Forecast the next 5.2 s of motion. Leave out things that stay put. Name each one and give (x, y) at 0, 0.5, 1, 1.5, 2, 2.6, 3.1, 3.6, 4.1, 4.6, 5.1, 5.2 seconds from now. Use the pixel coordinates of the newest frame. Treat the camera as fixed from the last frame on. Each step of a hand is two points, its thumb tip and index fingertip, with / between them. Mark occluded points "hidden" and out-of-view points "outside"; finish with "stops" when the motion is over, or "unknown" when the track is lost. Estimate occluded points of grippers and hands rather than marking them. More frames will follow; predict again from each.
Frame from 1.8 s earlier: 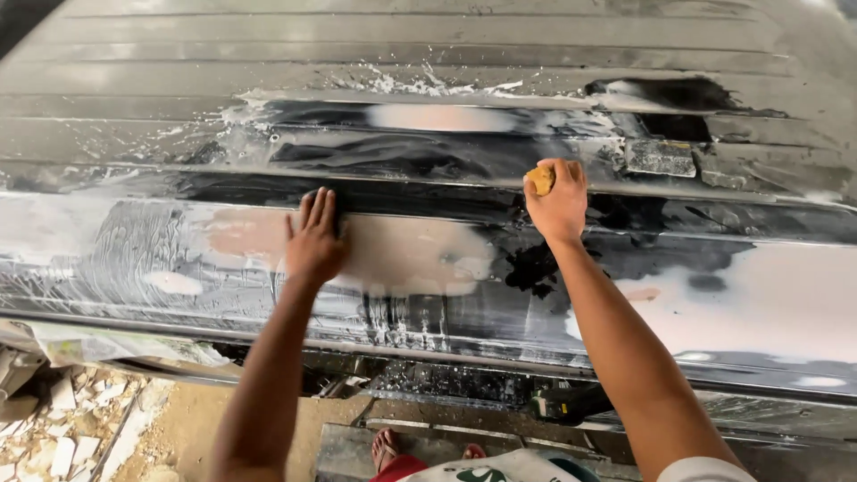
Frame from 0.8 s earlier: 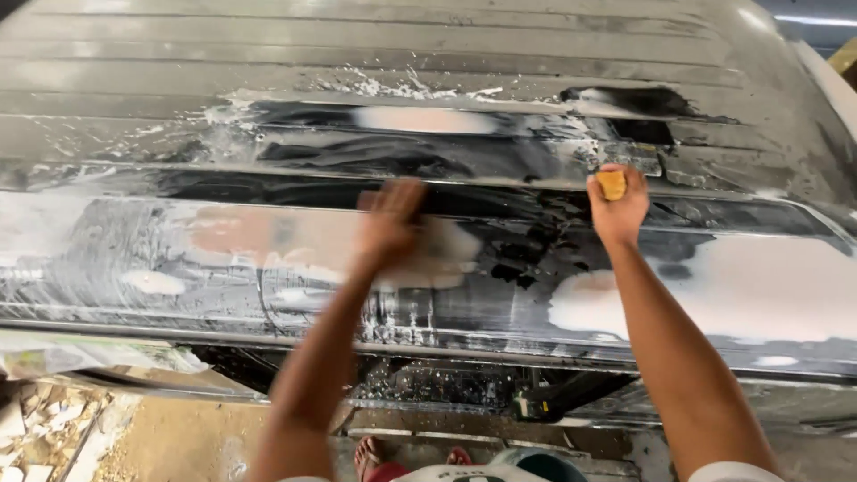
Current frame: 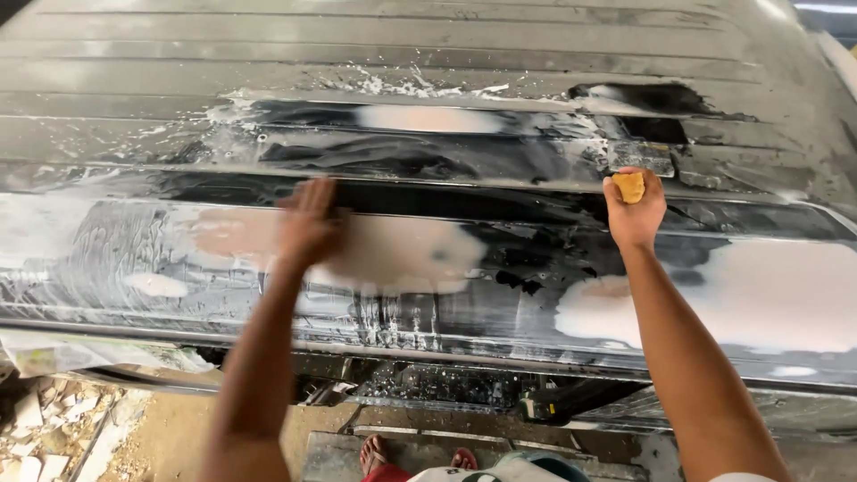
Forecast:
black sandpaper pad: (324, 208) (501, 223) (504, 224) (504, 224) (504, 224) (504, 224) (504, 224) (507, 231) (283, 210) (423, 226) (545, 220) (508, 221)
left hand: (342, 224)/(334, 181) (514, 237)/(502, 197) (457, 220)/(451, 188) (239, 178)/(198, 175) (399, 190)/(355, 179) (297, 189)/(256, 184) (425, 207)/(383, 188) (536, 252)/(507, 199) (319, 221)/(290, 190) (435, 248)/(441, 202) (548, 239)/(551, 199) (515, 247)/(525, 204)

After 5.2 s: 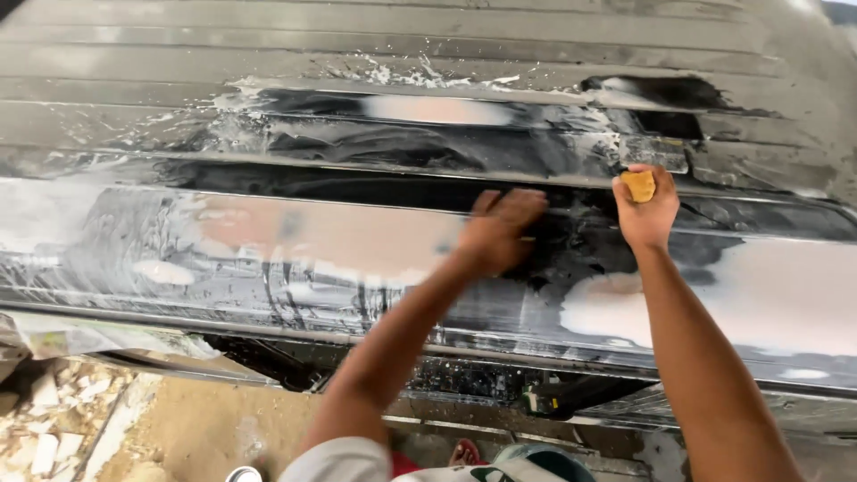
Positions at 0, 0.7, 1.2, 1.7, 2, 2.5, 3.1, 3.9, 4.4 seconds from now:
yellow sponge: (639, 186) (643, 190) (452, 195) (421, 195) (564, 175) (535, 178) stops
black sandpaper pad: (518, 221) (400, 243) (440, 249) (433, 248) (427, 249) (378, 254) (392, 249) (496, 276) (512, 297)
left hand: (525, 247)/(536, 204) (416, 263)/(430, 224) (443, 276)/(454, 238) (435, 263)/(437, 245) (423, 261)/(434, 231) (384, 278)/(393, 237) (392, 274)/(402, 236) (503, 313)/(499, 261) (520, 329)/(517, 281)
right hand: (617, 183)/(632, 171) (618, 186)/(631, 174) (436, 207)/(432, 194) (403, 205)/(416, 199) (534, 181)/(554, 177) (524, 175)/(531, 167) stops

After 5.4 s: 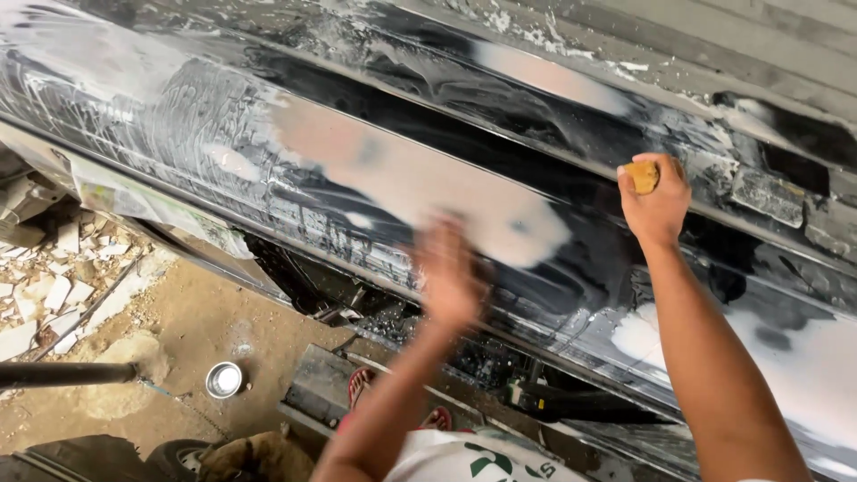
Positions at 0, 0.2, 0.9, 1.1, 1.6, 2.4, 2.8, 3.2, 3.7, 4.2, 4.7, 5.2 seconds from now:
yellow sponge: (643, 175) (650, 182) (715, 239) (623, 203) (589, 172) (622, 213) (541, 182) (810, 304) (846, 340) (854, 339) (853, 340) outside
black sandpaper pad: (454, 260) (497, 271) (380, 183) (479, 212) (498, 212) (443, 195) (605, 272) (673, 284) (671, 270) (596, 215) (547, 173) (738, 256)
left hand: (453, 260)/(446, 220) (509, 288)/(513, 245) (383, 199)/(386, 144) (478, 230)/(489, 181) (500, 232)/(521, 202) (474, 238)/(488, 180) (594, 302)/(589, 307) (662, 305)/(691, 272) (664, 293)/(696, 269) (603, 241)/(630, 209) (583, 210)/(593, 164) (752, 287)/(785, 256)
right hand: (625, 170)/(640, 160) (632, 173)/(645, 163) (692, 246)/(683, 232) (602, 209)/(591, 199) (560, 180)/(571, 201) (599, 202)/(610, 239) (527, 184)/(529, 196) (806, 278)/(808, 290) (836, 318)/(853, 326) (843, 314)/outside (843, 317)/outside outside

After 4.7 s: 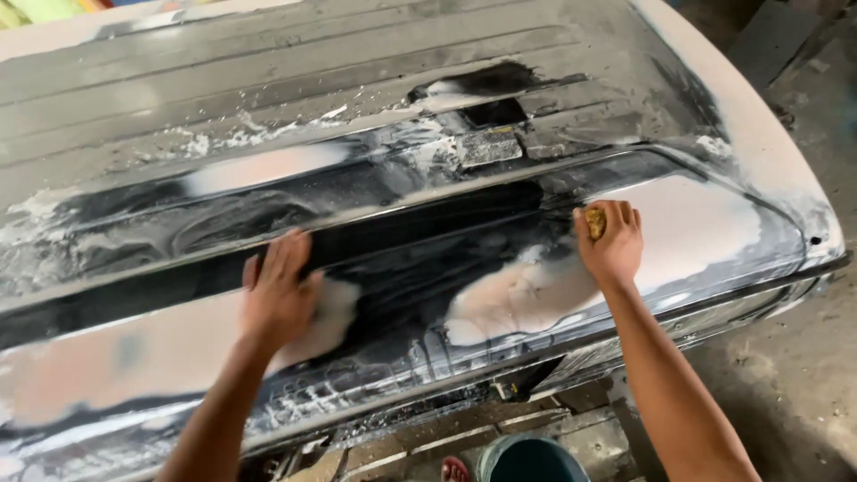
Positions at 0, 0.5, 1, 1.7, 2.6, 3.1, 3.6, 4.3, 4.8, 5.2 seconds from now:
yellow sponge: (595, 222) (691, 224) (687, 230) (681, 237) stops
black sandpaper pad: (289, 266) (489, 215) (663, 162) (644, 175) (621, 179) (564, 200) (537, 207) (457, 231) (555, 207) (636, 194)
left hand: (343, 272)/(326, 230) (515, 230)/(515, 194) (682, 192)/(681, 159) (662, 203)/(667, 170) (635, 205)/(652, 176) (585, 227)/(602, 195) (563, 236)/(578, 200) (498, 251)/(495, 211) (582, 229)/(587, 189) (638, 222)/(658, 194)
right hand: (578, 211)/(591, 210) (674, 211)/(678, 209) (679, 216)/(687, 217) (674, 230)/(685, 221) stops

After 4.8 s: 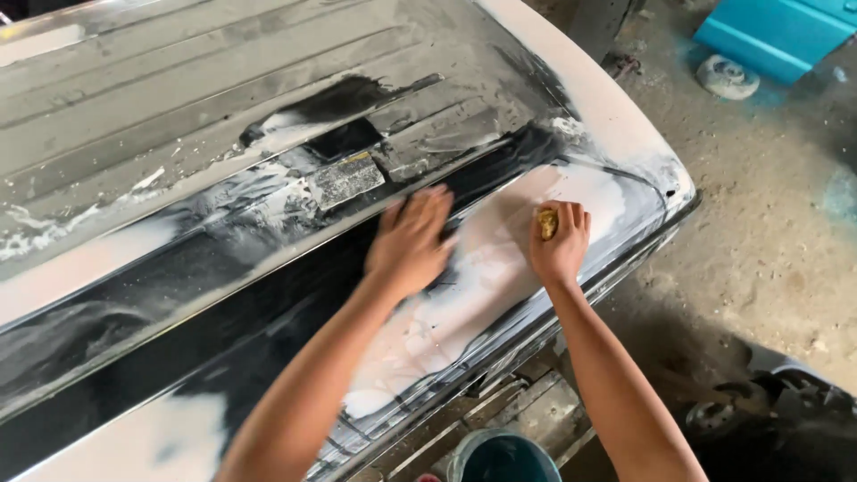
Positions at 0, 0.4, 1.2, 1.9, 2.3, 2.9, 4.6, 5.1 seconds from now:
yellow sponge: (546, 222) (549, 223) (549, 225) (550, 222) (553, 220) (513, 189) hidden hidden
black sandpaper pad: (423, 224) (502, 186) (465, 229) (510, 196) (445, 245) (482, 222) (555, 176) (488, 243)
left hand: (455, 240)/(449, 198) (510, 214)/(522, 182) (481, 248)/(495, 212) (525, 215)/(527, 201) (457, 263)/(462, 232) (490, 249)/(490, 218) (560, 194)/(564, 165) (487, 271)/(509, 235)
right hand: (540, 218)/(544, 208) (541, 218)/(548, 210) (541, 223)/(549, 211) (541, 222)/(551, 207) (543, 216)/(550, 206) (503, 186)/(487, 171) unknown

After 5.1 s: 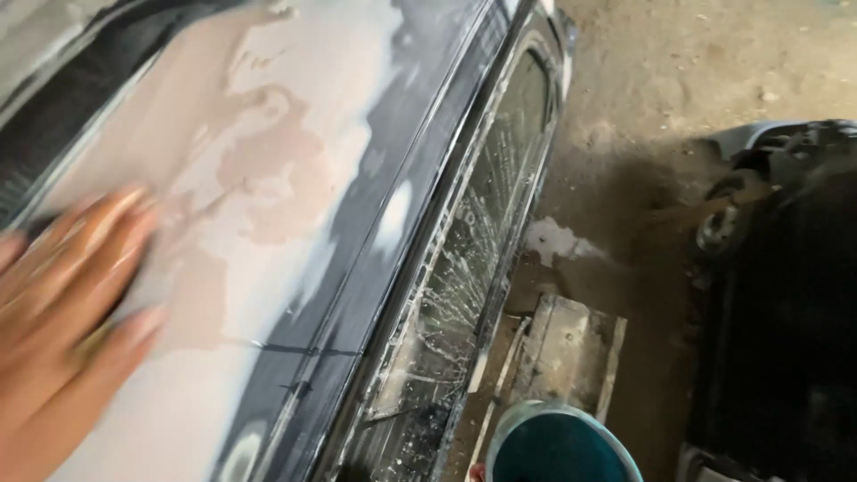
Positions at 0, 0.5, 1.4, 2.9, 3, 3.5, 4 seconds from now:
black sandpaper pad: (87, 268) (221, 246) (342, 149) outside (317, 154) (356, 152) (290, 131)
left hand: (157, 321)/(157, 215) (283, 316)/(280, 192) (385, 208)/(396, 116) (432, 55)/outside (381, 200)/(399, 105) (406, 151)/(429, 58) (352, 172)/(365, 81)

